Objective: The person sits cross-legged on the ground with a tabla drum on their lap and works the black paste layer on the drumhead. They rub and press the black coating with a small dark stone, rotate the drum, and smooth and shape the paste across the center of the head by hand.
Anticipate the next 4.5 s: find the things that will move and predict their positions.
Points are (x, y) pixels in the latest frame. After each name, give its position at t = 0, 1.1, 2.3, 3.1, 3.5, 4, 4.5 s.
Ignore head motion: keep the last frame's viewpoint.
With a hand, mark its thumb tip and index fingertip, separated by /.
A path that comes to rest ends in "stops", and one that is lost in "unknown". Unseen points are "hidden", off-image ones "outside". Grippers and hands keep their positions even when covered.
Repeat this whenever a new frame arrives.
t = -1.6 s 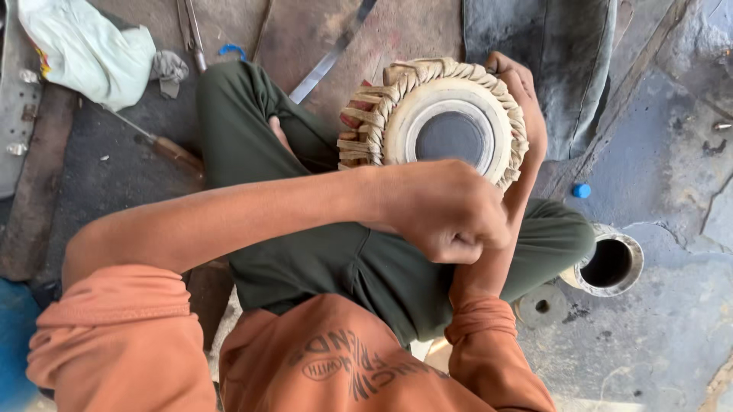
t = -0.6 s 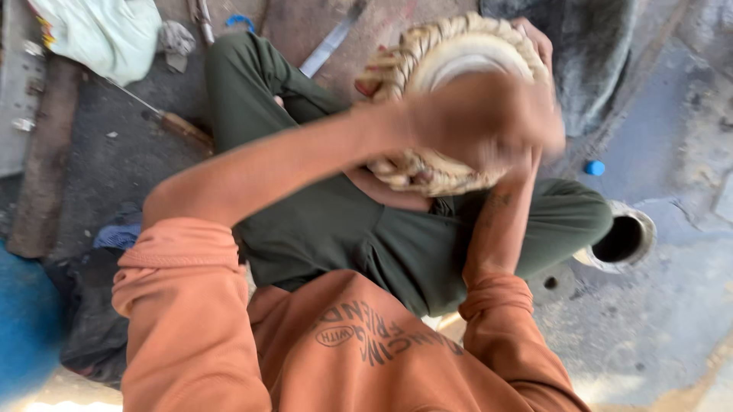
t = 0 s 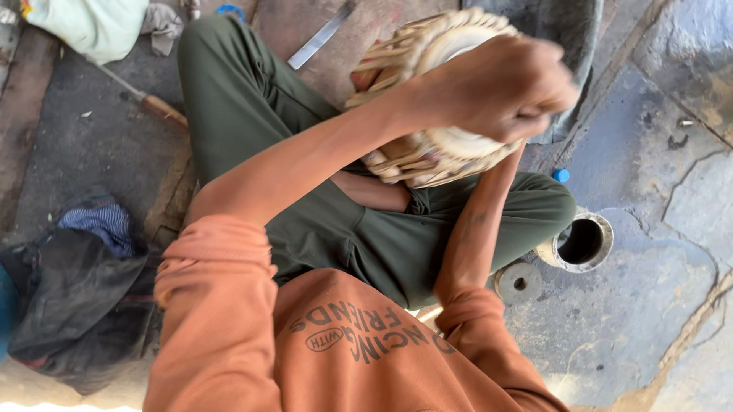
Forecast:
tabla drum with black-centered head: (435, 97) (418, 94) (423, 87) (422, 78) (422, 78) (422, 78) (435, 81)
left hand: (526, 112)/(515, 105) (510, 127)/(494, 121) (526, 71)/(503, 70) (348, 157)/(340, 166) (349, 133)/(349, 137) (304, 80)/(303, 89) (463, 18)/outside
right hand: (506, 74)/(504, 70) (330, 192)/(339, 182) (421, 160)/(433, 149) (475, 15)/outside outside/(470, 16) (430, 18)/(431, 5) (412, 30)/(421, 25)

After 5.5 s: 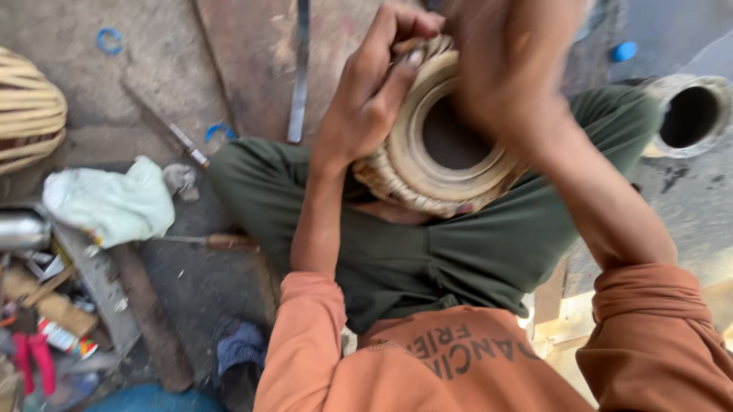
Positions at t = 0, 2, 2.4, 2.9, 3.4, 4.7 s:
small dark polishing stone: hidden hidden (593, 201) (628, 158) (621, 148) (611, 134)
left hand: (415, 52)/(427, 34) (396, 64)/(397, 58) (420, 75)/(407, 50) (453, 63)/(436, 30) (452, 84)/(448, 39) (457, 76)/(452, 39)

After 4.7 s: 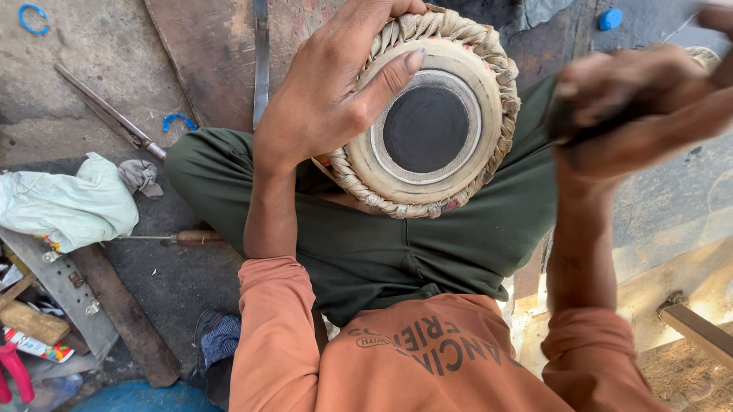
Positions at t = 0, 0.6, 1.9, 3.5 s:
small dark polishing stone: (590, 118) (456, 76) hidden (523, 48)
left hand: (416, 61)/(409, 17) (385, 39)/(381, 29) (381, 37)/(405, 16) (353, 41)/(353, 20)
right hand: (722, 104)/(648, 48) (398, 187)/(384, 116) (330, 275)/(327, 229) (684, 89)/(596, 29)

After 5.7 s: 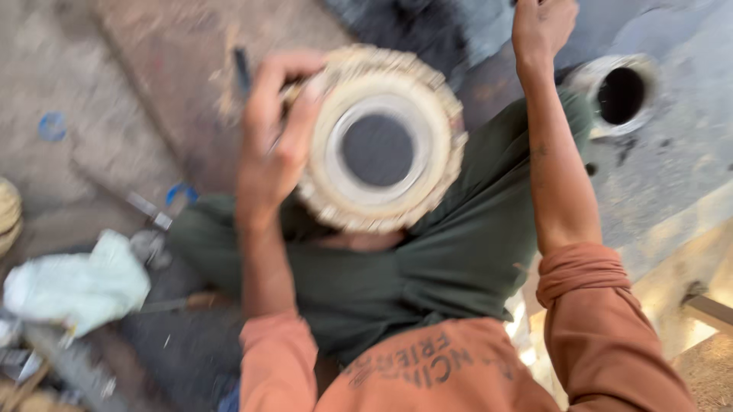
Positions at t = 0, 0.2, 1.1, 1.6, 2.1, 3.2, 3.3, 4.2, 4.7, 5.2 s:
tabla drum with black-centered head: (376, 143) (374, 141) (342, 162) (341, 160) (339, 159) (373, 147) stops
small dark polishing stone: hidden hidden hidden outside hidden hidden hidden (461, 299) (464, 231) (515, 303)
left hand: (313, 86)/(316, 72) (311, 89)/(314, 70) (277, 177)/(283, 164) unknown

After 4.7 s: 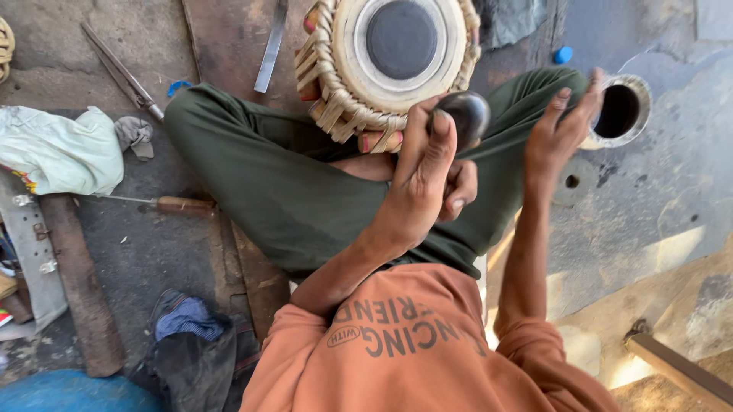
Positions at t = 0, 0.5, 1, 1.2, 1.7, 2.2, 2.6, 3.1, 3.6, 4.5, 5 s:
tabla drum with black-centered head: (392, 55) (392, 55) (392, 55) (392, 55) (392, 55) (392, 55) (392, 55) (392, 55) (392, 55) (388, 45) (364, 1)
small dark polishing stone: (462, 119) (495, 182) (488, 220) (482, 216) (515, 166) (546, 121) (569, 87) (585, 88) (600, 89) (455, 35) (463, 75)
left hand: (442, 121)/(467, 104) (502, 214)/(482, 146) (465, 239)/(498, 223) (454, 237)/(487, 219) (475, 238)/(529, 210) (480, 45)/outside (453, 199)/(481, 113) (467, 104)/(465, 14) (374, 143)/(383, 91) outside (444, 117)/(446, 19)
right hand: (562, 91)/(597, 71) (519, 158)/(460, 132) (514, 168)/(497, 169) (534, 167)/(516, 170) (564, 150)/(542, 151) (528, 117)/(523, 134) (566, 77)/(565, 78) (515, 130)/(524, 118) (668, 50)/(632, 50) outside (502, 3)/outside

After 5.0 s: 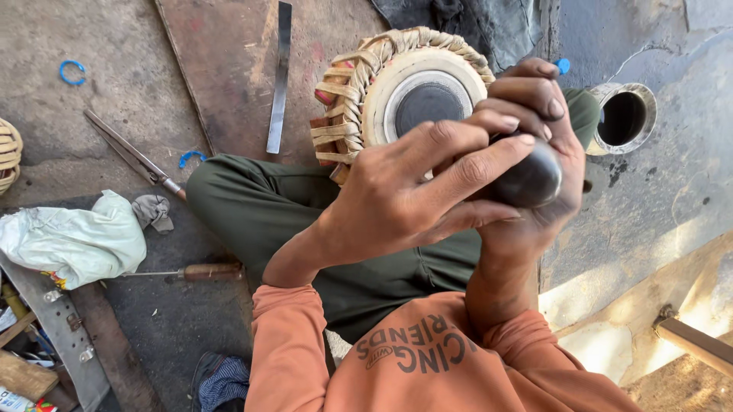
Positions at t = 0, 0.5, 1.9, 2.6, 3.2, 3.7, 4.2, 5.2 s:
tabla drum with black-centered head: (412, 105) (412, 105) (410, 123) (424, 109) (422, 123) (444, 115) (462, 90) (453, 88)
small dark polishing stone: (523, 174) (518, 168) (409, 66) hidden hidden hidden hidden hidden
left hand: (511, 218)/(516, 143) (502, 210)/(533, 156) (392, 45)/(404, 30) (395, 45)/(397, 33) (363, 84)/(357, 75) (377, 67)/(356, 87) (384, 76)/(372, 93) (382, 81)/(375, 86)
right hand: (549, 93)/(554, 88) (632, 102)/(606, 75) (371, 116)/(383, 74) (382, 215)/(378, 155) (401, 96)/(404, 45) unknown

